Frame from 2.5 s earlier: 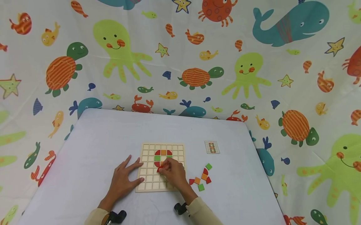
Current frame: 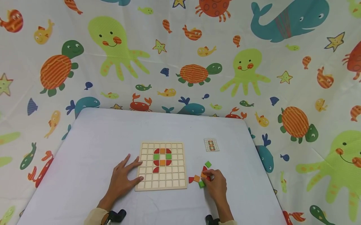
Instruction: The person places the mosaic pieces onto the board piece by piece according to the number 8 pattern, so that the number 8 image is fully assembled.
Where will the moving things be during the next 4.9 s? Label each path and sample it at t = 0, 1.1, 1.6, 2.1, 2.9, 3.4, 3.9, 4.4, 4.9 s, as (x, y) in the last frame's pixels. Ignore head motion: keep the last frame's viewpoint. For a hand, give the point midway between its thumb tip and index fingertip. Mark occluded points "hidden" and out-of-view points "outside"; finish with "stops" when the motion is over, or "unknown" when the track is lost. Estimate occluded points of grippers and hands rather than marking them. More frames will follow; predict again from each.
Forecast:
orange square tile: (204, 176) (194, 168) (177, 167) (164, 169) stops
right hand: (200, 176) (192, 169) (174, 168) (160, 169) (159, 171) (167, 169) (192, 167) (203, 167) (195, 166)

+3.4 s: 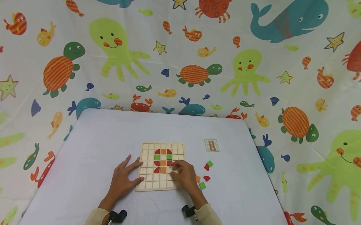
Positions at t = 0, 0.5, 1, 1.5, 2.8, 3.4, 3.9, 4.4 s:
red quarter-circle tile: (207, 167) (207, 167) (206, 167) (200, 165) (175, 167) (171, 168) stops
right hand: (167, 170) (193, 167) (203, 167) (196, 166) (171, 166) (170, 168) (167, 170) (166, 171)

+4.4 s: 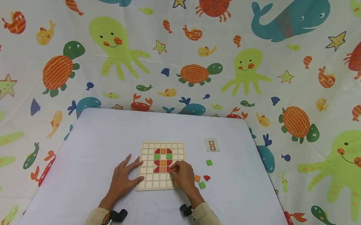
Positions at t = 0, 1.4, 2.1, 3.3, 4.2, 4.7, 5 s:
green square tile: (209, 162) (209, 162) (209, 162) (209, 163) (199, 164) (171, 173) (161, 177)
right hand: (166, 171) (195, 168) (189, 177) (201, 168) (199, 165) (170, 175) (160, 178)

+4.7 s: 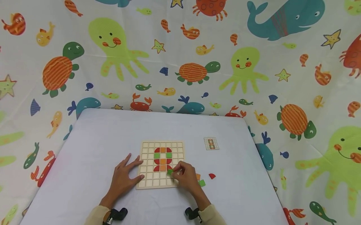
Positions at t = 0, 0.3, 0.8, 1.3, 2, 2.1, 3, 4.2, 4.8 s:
green square tile: (170, 172) (160, 176) (157, 176) stops
green square tile: (202, 183) (202, 183) (202, 183) (202, 183) (202, 183) (202, 183) (203, 181) (186, 177) (170, 174)
right hand: (169, 173) (160, 177) (155, 176) (152, 175) (154, 174) (154, 175) (192, 176) (182, 178) (166, 174)

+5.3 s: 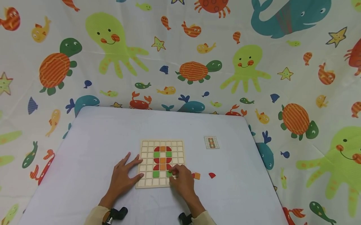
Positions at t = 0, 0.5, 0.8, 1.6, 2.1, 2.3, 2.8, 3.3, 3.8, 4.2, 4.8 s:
red quarter-circle tile: (193, 175) (193, 175) (193, 175) (171, 177) (158, 182) stops
orange square tile: (197, 176) (197, 176) (197, 176) (197, 176) (197, 176) (197, 176) (197, 176) (198, 177) (199, 178) (186, 176) (164, 182)
right hand: (167, 175) (184, 175) (187, 177) (167, 176) (154, 181) (153, 181) (153, 182) (183, 176) (197, 178) (183, 177) (161, 181)

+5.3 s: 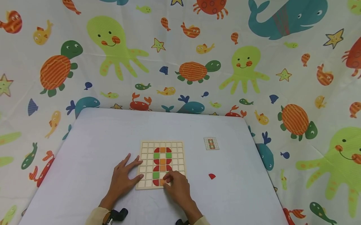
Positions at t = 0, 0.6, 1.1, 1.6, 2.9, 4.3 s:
red quarter-circle tile: (212, 176) (212, 176) (212, 175) (214, 180) (176, 184) hidden
right hand: (161, 183) (198, 175) (209, 177) (210, 181) (172, 184) unknown

